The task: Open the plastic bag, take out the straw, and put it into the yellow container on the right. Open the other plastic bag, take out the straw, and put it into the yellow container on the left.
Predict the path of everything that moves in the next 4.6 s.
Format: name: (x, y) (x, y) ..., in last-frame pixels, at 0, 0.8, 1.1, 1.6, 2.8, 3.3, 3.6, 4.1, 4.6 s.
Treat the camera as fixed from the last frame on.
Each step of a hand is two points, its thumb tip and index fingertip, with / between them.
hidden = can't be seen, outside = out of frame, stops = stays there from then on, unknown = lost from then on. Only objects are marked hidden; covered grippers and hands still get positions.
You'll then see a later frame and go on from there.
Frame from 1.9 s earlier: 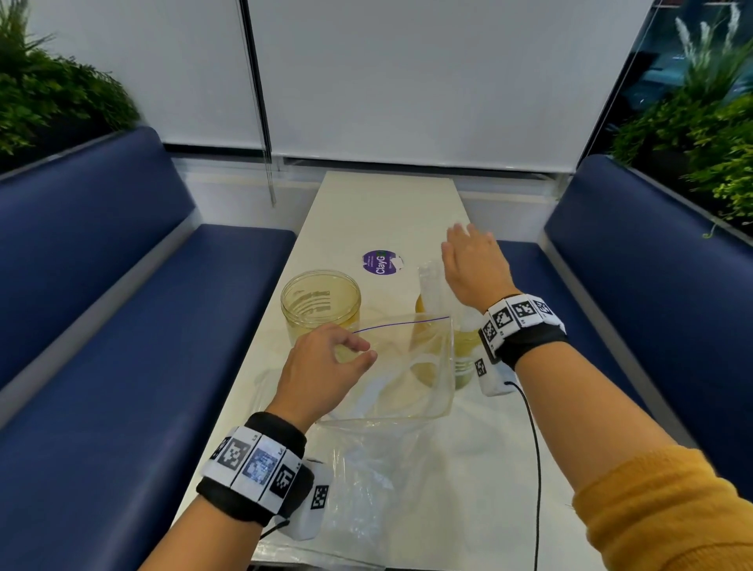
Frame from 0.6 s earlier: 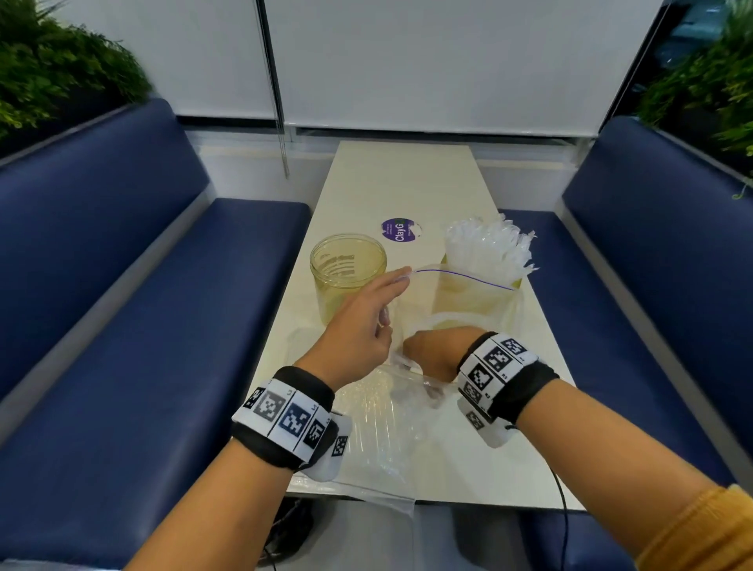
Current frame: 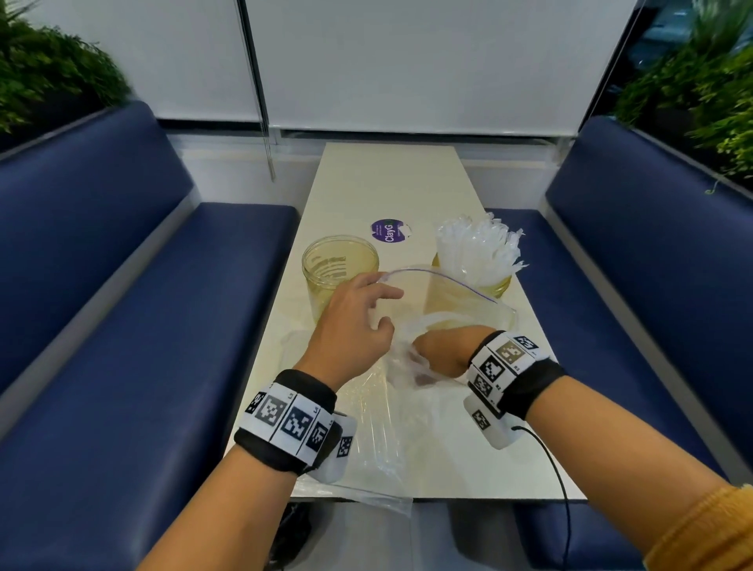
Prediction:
clear zip plastic bag: (433, 336) (437, 333) (455, 329) (453, 357) (463, 310) (467, 306) (492, 305) (469, 345) (423, 437)
thin bunch of wrapped straws: hidden (438, 303) (426, 304) (426, 285) hidden hidden hidden hidden hidden
left hand: (388, 318)/(403, 292) (371, 346)/(383, 297) (416, 307)/(408, 308) (417, 351)/(403, 341) (398, 328)/(383, 321) (383, 329)/(385, 315) (428, 320)/(385, 311) (396, 334)/(381, 356) (306, 397)/(283, 373)
right hand: (414, 381)/(423, 367) (415, 322)/(422, 333) (411, 310)/(422, 317) (412, 271)/(418, 288) (473, 202)/(493, 165) (455, 220)/(453, 212) (435, 241)/(430, 221) (486, 316)/(484, 317) (471, 411)/(476, 385)

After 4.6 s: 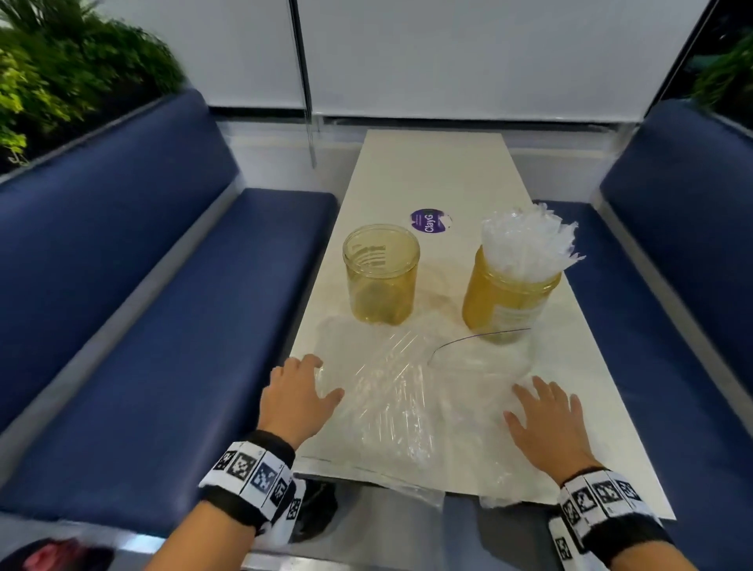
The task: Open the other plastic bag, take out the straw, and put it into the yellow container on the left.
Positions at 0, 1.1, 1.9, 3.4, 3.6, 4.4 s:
clear zip plastic bag: (382, 400) (346, 361) (335, 331) (395, 383) (397, 382) (373, 382)
left hand: (343, 383)/(321, 357) (300, 329)/(299, 350) (329, 298)/(312, 264) (387, 342)/(390, 362) (382, 342)/(389, 358) (349, 315)/(345, 339)
right hand: (508, 411)/(515, 384) (498, 401)/(498, 399) (362, 331)/(335, 286) (388, 338)/(397, 366) (389, 341)/(395, 364) (389, 319)/(397, 338)

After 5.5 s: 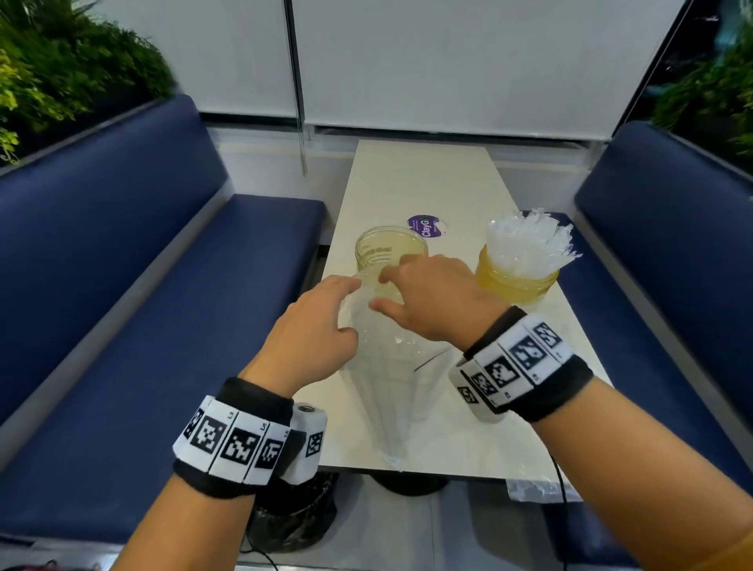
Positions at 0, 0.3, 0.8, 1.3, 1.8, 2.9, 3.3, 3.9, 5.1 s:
clear zip plastic bag: (394, 365) (391, 367) (398, 362) (391, 353) (380, 354) (358, 341) (363, 343) (354, 360) (358, 364)
bunch of clear wrapped straws: hidden hidden (366, 294) (354, 286) (353, 256) (380, 250) (375, 245) stops
left hand: (349, 329)/(362, 277) (359, 321)/(353, 279) (427, 315)/(361, 304) (373, 281)/(369, 286) (393, 295)/(362, 286) (322, 295)/(316, 278) (308, 301)/(323, 277) (304, 312)/(323, 273) (349, 293)/(340, 296)
right hand: (370, 298)/(384, 281) (369, 292)/(389, 298) (339, 240)/(360, 250) (315, 290)/(350, 264) (329, 212)/(358, 227) (370, 237)/(391, 227) (348, 185)/(364, 193) (307, 311)/(320, 289) (274, 265)/(302, 240)

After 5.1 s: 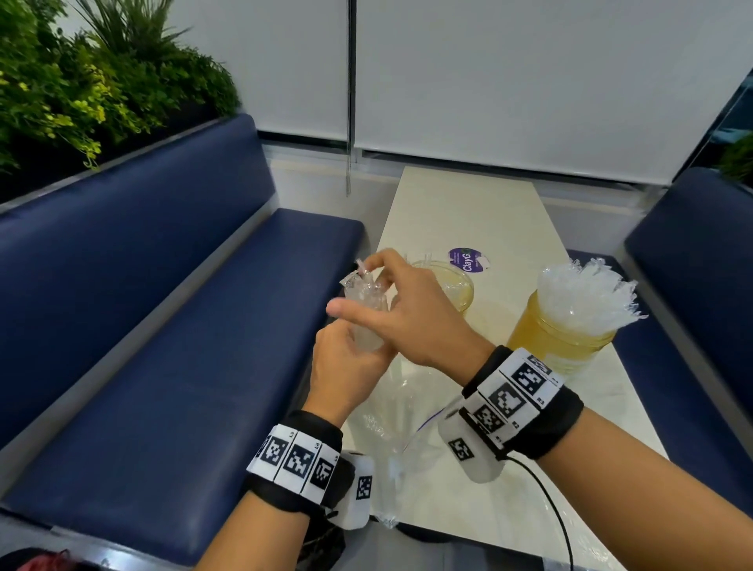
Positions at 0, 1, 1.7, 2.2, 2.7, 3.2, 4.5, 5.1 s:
clear zip plastic bag: (400, 412) (396, 384) (400, 380) (385, 406) (379, 410) (387, 418) (393, 412) (400, 386)
bunch of clear wrapped straws: (367, 320) (464, 166) (422, 279) (422, 279) (422, 279) (422, 279) (422, 279) hidden
bunch of clear wrapped straws: hidden hidden hidden hidden hidden (368, 342) (357, 315) (433, 169)
left hand: (397, 335)/(388, 337) (392, 346)/(369, 319) (346, 325)/(370, 316) (351, 321)/(379, 318) (360, 308)/(383, 313) (417, 368)/(379, 320) (384, 341)/(377, 349) (410, 357)/(382, 327)
right hand: (332, 305)/(359, 279) (463, 121)/(472, 145) (427, 255)/(460, 251) (345, 380)/(348, 336) (345, 346)/(348, 339) (356, 298)/(364, 299) (330, 323)/(352, 312) (444, 76)/(450, 95)

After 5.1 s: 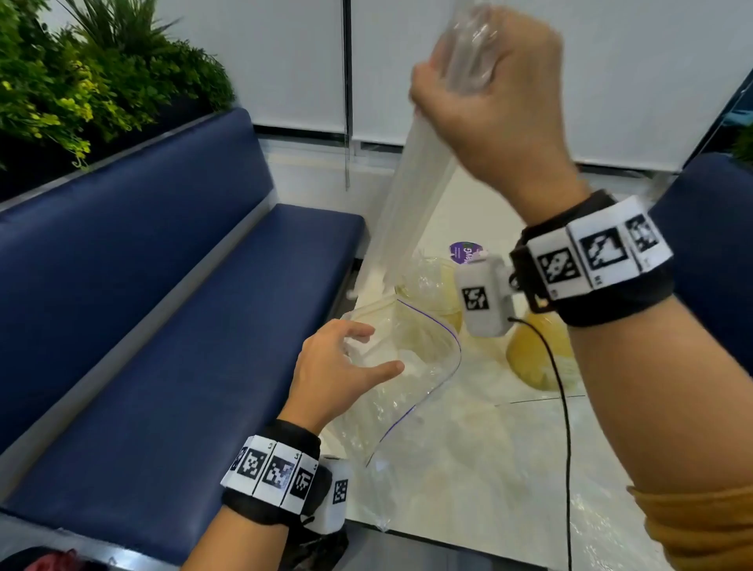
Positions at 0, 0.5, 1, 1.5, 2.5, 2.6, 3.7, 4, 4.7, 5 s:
clear zip plastic bag: (394, 394) (397, 387) (402, 383) (402, 387) (405, 397) (405, 396) (390, 413) (389, 412) (388, 418) (393, 427)
bunch of clear wrapped straws: (421, 165) (455, 219) (445, 263) (433, 273) hidden hidden hidden hidden hidden hidden
bunch of clear wrapped straws: hidden hidden hidden hidden hidden hidden hidden hidden (379, 369) (365, 337)
left hand: (404, 364)/(375, 332) (403, 364)/(376, 333) (404, 359)/(381, 331) (404, 363)/(382, 333) (404, 364)/(385, 335) (403, 361)/(384, 334) (356, 313)/(383, 311) (348, 317)/(368, 304) (379, 365)/(382, 334) (416, 356)/(392, 336)
right hand: (430, 61)/(438, 82) (459, 164)/(469, 164) (443, 218)/(454, 220) (411, 247)/(450, 254) (444, 205)/(439, 209) (445, 224)/(439, 231) (346, 385)/(352, 366) (346, 378)/(359, 376) (363, 319)/(373, 331) (337, 280)/(348, 288)

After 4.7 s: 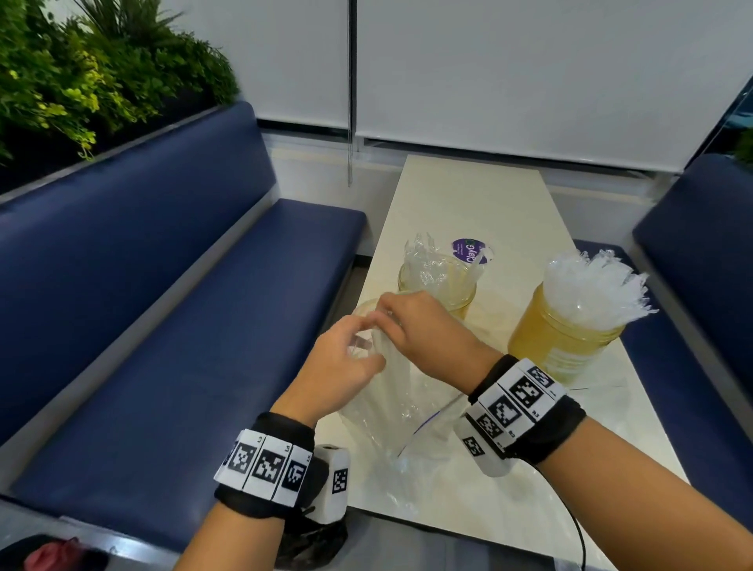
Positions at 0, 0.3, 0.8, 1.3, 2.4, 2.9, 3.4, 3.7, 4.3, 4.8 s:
clear zip plastic bag: (394, 406) (399, 415) (399, 414) (399, 388) (408, 382) (402, 394) (403, 423) (398, 423) (395, 418) (403, 415)
bunch of clear wrapped straws: (386, 359) (374, 327) (377, 299) (486, 153) hidden hidden hidden hidden hidden hidden
bunch of clear wrapped straws: hidden hidden hidden hidden hidden hidden hidden (377, 390) (386, 334) (382, 303)
left hand: (386, 355)/(388, 325) (422, 347)/(398, 327) (411, 345)/(393, 345) (406, 344)/(390, 336) (371, 340)/(395, 327) (348, 345)/(390, 321) (359, 337)/(399, 335) (347, 337)/(392, 339) (403, 376)/(390, 326) (407, 343)/(402, 342)
right hand: (371, 310)/(379, 322) (347, 270)/(357, 278) (357, 288)/(378, 305) (477, 121)/(487, 144) (432, 245)/(433, 242) (391, 289)/(408, 312) (374, 423)/(365, 370) (364, 411)/(359, 386) (367, 319)/(354, 308) (360, 300)/(374, 297)

